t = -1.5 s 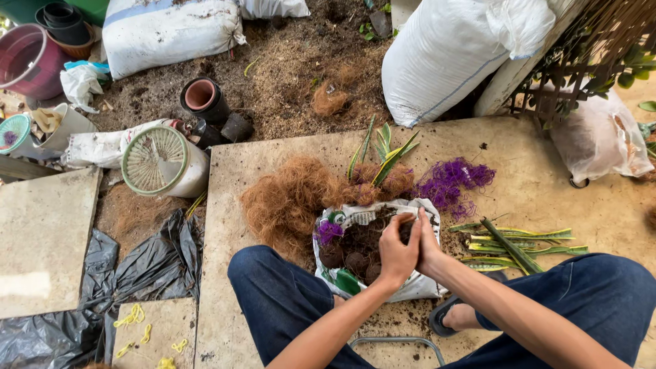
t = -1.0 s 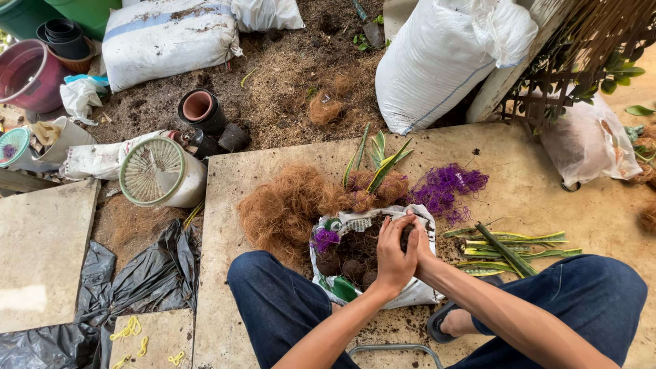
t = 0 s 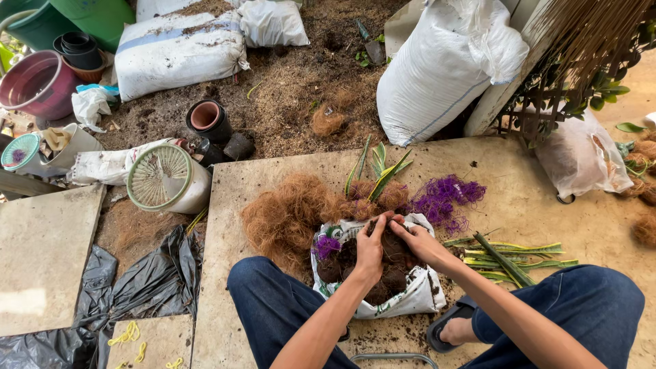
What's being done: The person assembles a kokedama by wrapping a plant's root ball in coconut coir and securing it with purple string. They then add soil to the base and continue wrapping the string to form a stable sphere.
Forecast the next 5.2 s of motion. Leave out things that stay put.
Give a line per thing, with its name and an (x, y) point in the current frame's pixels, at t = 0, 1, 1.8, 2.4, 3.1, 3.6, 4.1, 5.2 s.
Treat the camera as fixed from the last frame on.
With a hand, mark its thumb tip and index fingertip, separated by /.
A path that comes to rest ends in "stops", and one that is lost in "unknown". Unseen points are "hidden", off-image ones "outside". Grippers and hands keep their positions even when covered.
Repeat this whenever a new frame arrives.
left hand: (380, 216)/(392, 215) (373, 216)/(381, 238) (374, 222)/(382, 238) (378, 209)/(370, 213) (370, 218)/(376, 224) (372, 216)/(380, 225) (362, 218)/(370, 225) (381, 213)/(396, 217)
right hand: (394, 225)/(395, 245) (386, 232)/(393, 232) (390, 222)/(392, 232) (395, 205)/(396, 217) (396, 218)/(393, 242) (401, 212)/(394, 229) (380, 236)/(387, 235) (405, 223)/(388, 236)

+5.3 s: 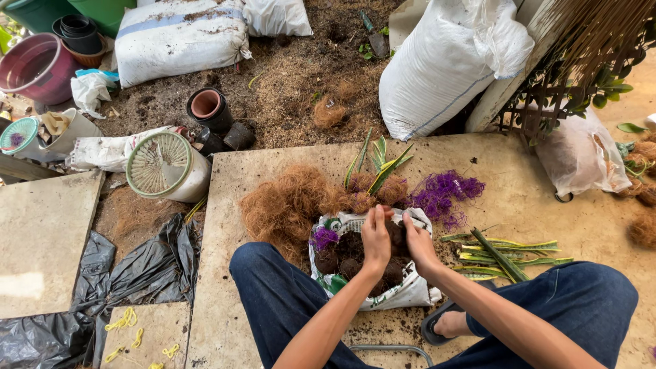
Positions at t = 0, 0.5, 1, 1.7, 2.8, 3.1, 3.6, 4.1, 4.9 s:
left hand: (380, 208)/(390, 215) (377, 213)/(387, 235) (369, 207)/(383, 231) (383, 209)/(388, 230) (361, 208)/(381, 227) (355, 206)/(376, 223) (380, 216)/(396, 221) (364, 217)/(383, 234) (375, 210)/(383, 225)
right hand: (405, 214)/(393, 231) (388, 225)/(399, 238) (385, 225)/(396, 234) (389, 221)/(395, 240) (400, 216)/(397, 240) (413, 211)/(393, 230) (405, 210)/(392, 230) (401, 204)/(396, 213) (418, 202)/(400, 222)

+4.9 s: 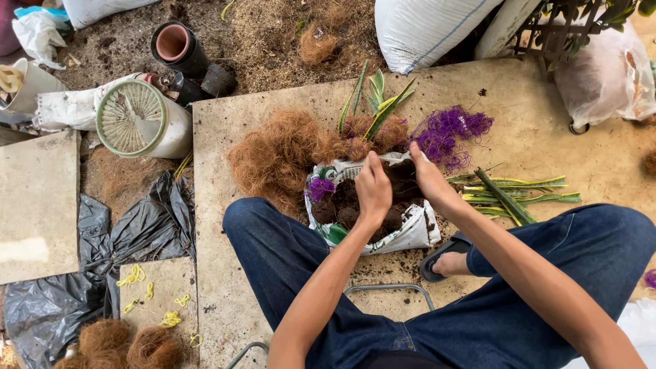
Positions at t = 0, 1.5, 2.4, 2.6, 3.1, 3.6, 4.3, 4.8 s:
dark soil ball: (400, 179) (387, 198) (396, 195) (397, 195) (396, 203) (395, 196) (410, 199) (405, 193)
left hand: (372, 154)/(381, 168) (364, 163)/(404, 158) (368, 162)/(409, 150) (371, 164)/(404, 150) (391, 169)/(419, 163) (372, 168)/(408, 156) (403, 178)/(409, 149) (392, 164)/(397, 133)
right hand: (417, 142)/(398, 165) (377, 179)/(370, 158) (405, 164)/(403, 194) (409, 158)/(401, 185) (390, 179)/(371, 168) (414, 162)/(420, 140) (423, 157)/(392, 163) (418, 150)/(375, 165)

